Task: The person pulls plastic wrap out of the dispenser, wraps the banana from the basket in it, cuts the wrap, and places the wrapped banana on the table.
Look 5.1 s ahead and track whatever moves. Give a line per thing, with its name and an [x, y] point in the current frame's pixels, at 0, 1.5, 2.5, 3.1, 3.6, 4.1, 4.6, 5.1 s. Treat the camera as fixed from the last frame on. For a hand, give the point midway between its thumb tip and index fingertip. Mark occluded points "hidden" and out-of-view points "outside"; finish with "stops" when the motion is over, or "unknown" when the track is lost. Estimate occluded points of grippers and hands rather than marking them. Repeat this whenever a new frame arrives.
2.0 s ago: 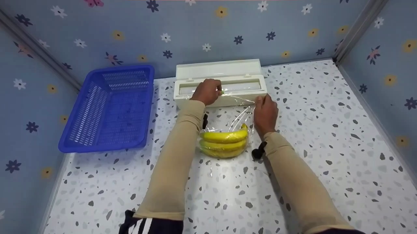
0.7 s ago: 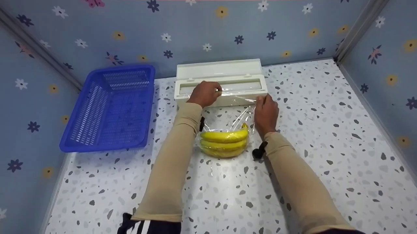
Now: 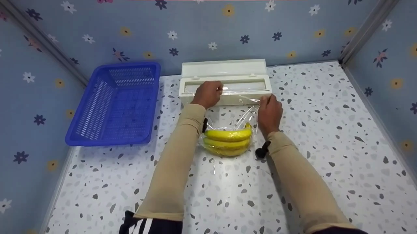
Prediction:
green slide cutter: hidden [214, 92] [204, 93] [202, 92] [200, 92] [197, 92] [194, 92] [191, 93]
left hand: [217, 89] [210, 89] [199, 89] [195, 90] [196, 89] [198, 89] [193, 87] [186, 90]

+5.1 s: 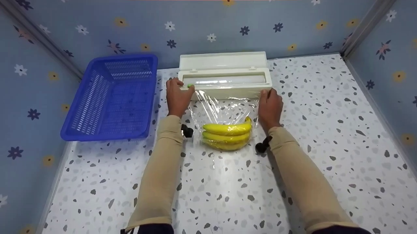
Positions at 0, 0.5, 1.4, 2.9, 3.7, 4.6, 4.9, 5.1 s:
clear plastic wrap sheet: [226, 113] [226, 114] [225, 114] [227, 118] [227, 121] [228, 123] stops
green slide cutter: [190, 86] [185, 86] [180, 87] stops
left hand: [184, 83] [181, 83] [176, 86] [185, 89] [187, 93] [190, 100] [188, 103] [187, 105]
right hand: [259, 87] [260, 86] [262, 86] [261, 92] [262, 92] [263, 95] [264, 99] [266, 102]

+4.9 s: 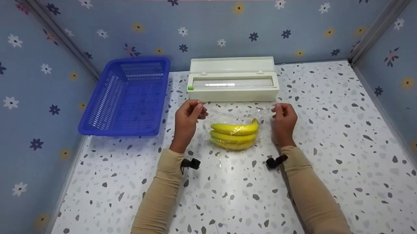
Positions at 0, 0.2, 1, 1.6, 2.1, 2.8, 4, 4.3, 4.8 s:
clear plastic wrap sheet: [235, 125] [234, 126] [235, 129] [236, 131] [236, 132] stops
left hand: [199, 102] [197, 104] [197, 109] [204, 117] [211, 131] [219, 131] [222, 132] [224, 130] [225, 127]
right hand: [272, 102] [273, 104] [274, 108] [275, 108] [277, 109] [276, 109] [276, 110] [273, 111] [279, 109]

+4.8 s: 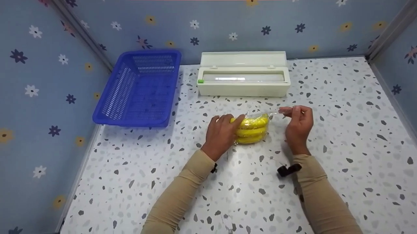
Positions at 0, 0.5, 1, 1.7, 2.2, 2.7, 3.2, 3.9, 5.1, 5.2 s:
right hand: [290, 104] [287, 111] [274, 121] [255, 131] [252, 135] [251, 133] [252, 132] [256, 126] [256, 109] [256, 110]

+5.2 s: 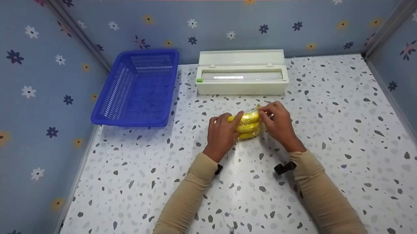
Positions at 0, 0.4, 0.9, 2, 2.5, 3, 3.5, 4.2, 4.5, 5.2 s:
bunch of yellow bananas: [242, 126] [243, 126] [243, 126] [244, 126] [242, 125] [240, 124] [239, 120] stops
clear plastic wrap sheet: [246, 124] [245, 124] [246, 124] [246, 124] [243, 124] [240, 123] [239, 120] stops
left hand: [236, 119] [236, 118] [236, 118] [237, 119] [229, 118] [218, 124] [215, 119] [214, 114] stops
right hand: [255, 108] [257, 111] [258, 120] [252, 130] [252, 131] [251, 130] [249, 131] [249, 130] [248, 130] [251, 128]

